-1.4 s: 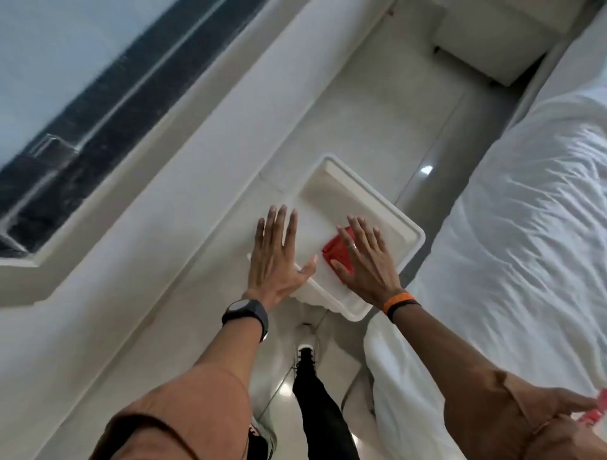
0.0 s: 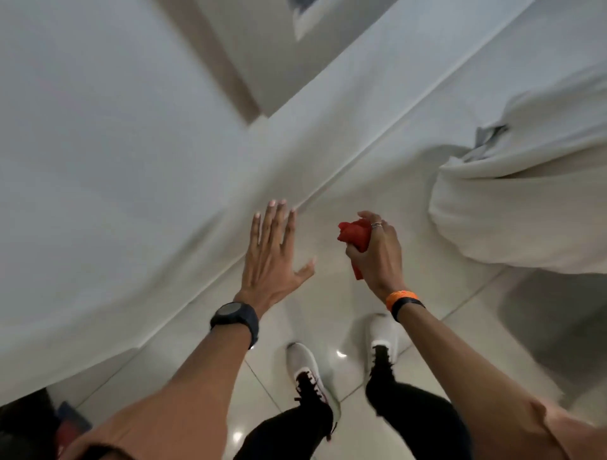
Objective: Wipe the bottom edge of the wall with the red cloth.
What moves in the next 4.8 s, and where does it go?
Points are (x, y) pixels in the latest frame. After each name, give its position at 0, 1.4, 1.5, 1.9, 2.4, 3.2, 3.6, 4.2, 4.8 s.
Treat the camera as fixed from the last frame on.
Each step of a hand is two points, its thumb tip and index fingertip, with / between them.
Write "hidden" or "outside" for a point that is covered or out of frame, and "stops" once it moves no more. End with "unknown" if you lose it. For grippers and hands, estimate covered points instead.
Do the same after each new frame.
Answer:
red cloth: (356, 239) (262, 251) (262, 252) (258, 255) (262, 251) (263, 246) (257, 255) (245, 266) (248, 268)
left hand: (311, 256)/(289, 207) (251, 251)/(260, 230) (251, 251)/(260, 230) unknown
right hand: (351, 248)/(345, 224) (263, 260)/(265, 252) (263, 259)/(265, 252) (259, 264)/(261, 257) (262, 260)/(263, 252) (268, 245)/(276, 239) (257, 267)/(260, 258) (250, 275)/(251, 271) (255, 273)/(250, 267)

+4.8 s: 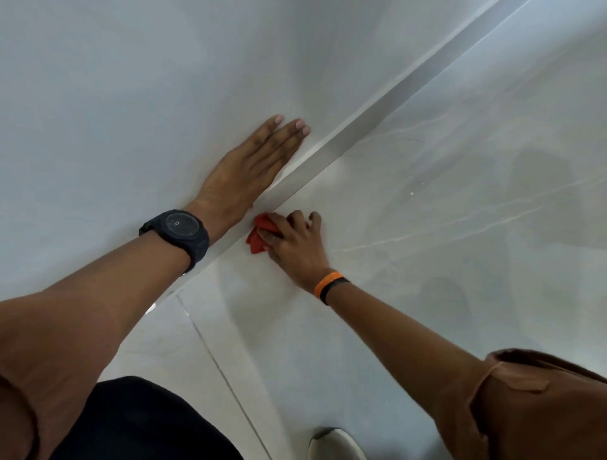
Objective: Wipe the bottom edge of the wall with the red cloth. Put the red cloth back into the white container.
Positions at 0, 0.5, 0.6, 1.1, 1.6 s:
red cloth: (263, 232) (361, 135) (402, 96) hidden hidden
right hand: (276, 243)/(268, 231) (365, 128)/(362, 119) (408, 94)/(402, 80) unknown

